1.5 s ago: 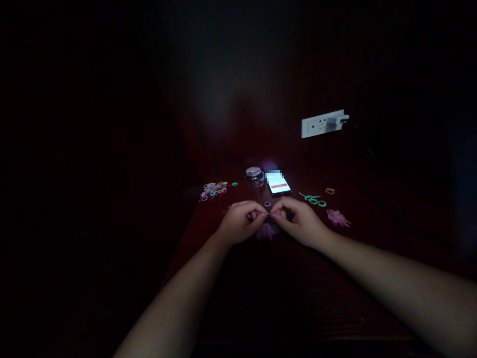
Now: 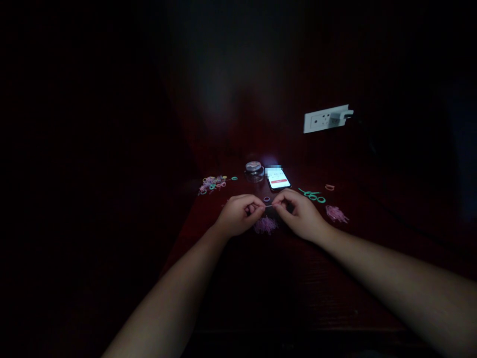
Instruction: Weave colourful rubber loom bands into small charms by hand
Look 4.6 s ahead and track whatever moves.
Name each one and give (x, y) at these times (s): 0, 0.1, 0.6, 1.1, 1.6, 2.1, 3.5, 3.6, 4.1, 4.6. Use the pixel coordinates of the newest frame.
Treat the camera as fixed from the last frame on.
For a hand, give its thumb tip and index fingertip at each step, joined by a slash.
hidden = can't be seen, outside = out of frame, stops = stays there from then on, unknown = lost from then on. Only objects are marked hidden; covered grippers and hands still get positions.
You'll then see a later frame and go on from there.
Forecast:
purple loom band chain: (268, 206) (268, 207) (268, 206) (269, 209) (266, 208) (263, 210) (267, 215) stops
left hand: (263, 208)/(265, 210) (263, 208)/(265, 210) (261, 207)/(262, 209) (265, 209)/(265, 211) (261, 209)/(261, 211) (249, 203)/(249, 206) (222, 208)/(223, 206) (222, 207)/(223, 207) (228, 204)/(228, 206) (229, 205)/(229, 206)
right hand: (276, 205)/(274, 208) (276, 204)/(274, 208) (277, 204)/(276, 208) (275, 205)/(274, 210) (273, 208)/(276, 214) (274, 210)/(276, 216) (273, 216)/(274, 219) (273, 216)/(274, 219) (271, 219)/(275, 221) (271, 219)/(275, 221)

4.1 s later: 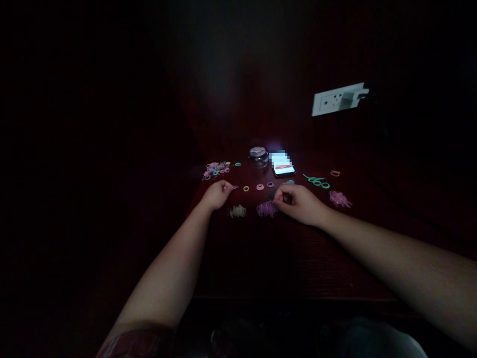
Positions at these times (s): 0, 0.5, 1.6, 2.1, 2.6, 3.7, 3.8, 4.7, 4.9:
purple loom band: (234, 188) (235, 188) (239, 189) (239, 189) (240, 190) (268, 191) (269, 192) stops
left hand: (232, 189)/(231, 191) (233, 189)/(233, 191) (236, 191)/(239, 190) (236, 191)/(239, 190) (236, 192)/(240, 191) (267, 195)/(266, 192) (268, 196)/(267, 193) stops
right hand: (274, 202)/(278, 205) (273, 203)/(278, 205) (285, 203)/(280, 204) (284, 207)/(283, 210) (285, 207)/(285, 209) (272, 202)/(269, 195) (273, 199)/(269, 189) (275, 195)/(274, 198) (275, 197)/(274, 199)

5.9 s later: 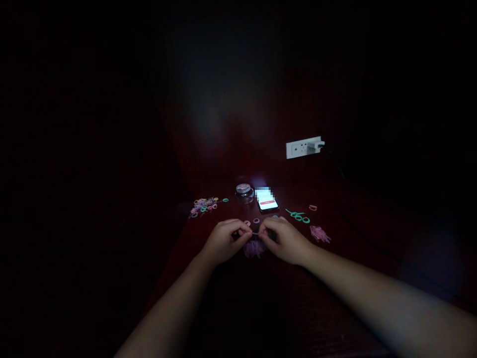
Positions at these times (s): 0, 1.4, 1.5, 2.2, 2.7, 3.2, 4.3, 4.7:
left hand: (251, 234)/(251, 235) (251, 237)/(252, 237) (251, 237)/(253, 237) (251, 237)/(252, 237) (249, 237)/(253, 235) (252, 238)/(253, 238) (247, 233)/(245, 237) (220, 225)/(224, 222)

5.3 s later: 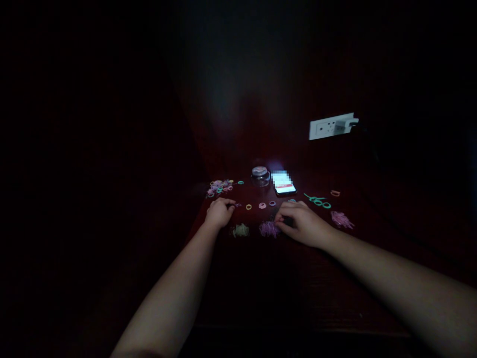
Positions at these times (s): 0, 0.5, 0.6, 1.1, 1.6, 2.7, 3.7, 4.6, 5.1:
purple loom band: (238, 206) (238, 206) (238, 206) (237, 202) (270, 209) (273, 212) hidden hidden hidden
left hand: (234, 207)/(235, 203) (233, 207)/(233, 209) (233, 206)/(233, 207) (234, 202)/(234, 203) (264, 211)/(267, 209) (271, 215)/(272, 214) (271, 216)/(272, 218) (274, 221)/(274, 217) (271, 216)/(271, 217)
right hand: (278, 223)/(278, 225) (278, 223)/(278, 225) (279, 223)/(278, 225) (279, 223)/(278, 224) (278, 220)/(274, 214) (278, 214)/(276, 217) (278, 216)/(278, 219) (279, 215)/(279, 219) (282, 214)/(282, 218)

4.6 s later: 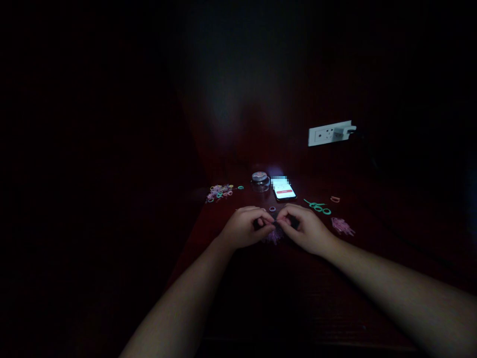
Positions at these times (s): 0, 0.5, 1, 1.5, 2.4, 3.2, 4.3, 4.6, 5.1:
left hand: (274, 227)/(274, 224) (271, 223)/(271, 224) (271, 223)/(272, 225) (267, 222)/(266, 224) (265, 222)/(266, 223) (255, 212)/(256, 214) (268, 227)/(271, 228) (267, 226)/(270, 225) (245, 213)/(249, 212)
right hand: (280, 221)/(279, 225) (282, 220)/(282, 224) (280, 223)/(281, 227) (282, 218)/(282, 223) (280, 225)/(280, 229) (280, 226)/(281, 231) (277, 230)/(278, 234) stops

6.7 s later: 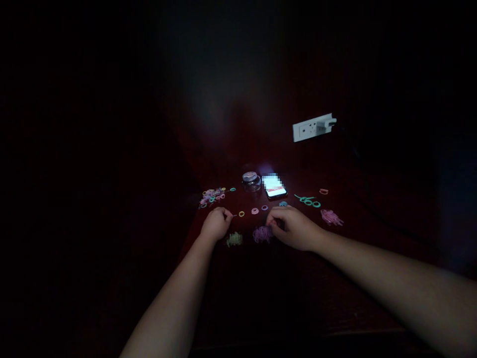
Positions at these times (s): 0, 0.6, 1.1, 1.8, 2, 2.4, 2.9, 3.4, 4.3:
purple loom band: (234, 216) (261, 222) (252, 214) (258, 219) hidden hidden hidden hidden hidden
left hand: (231, 215)/(231, 218) (259, 220)/(259, 222) (249, 212)/(249, 216) (254, 216)/(255, 220) (250, 214)/(251, 217) (262, 224)/(264, 223) stops

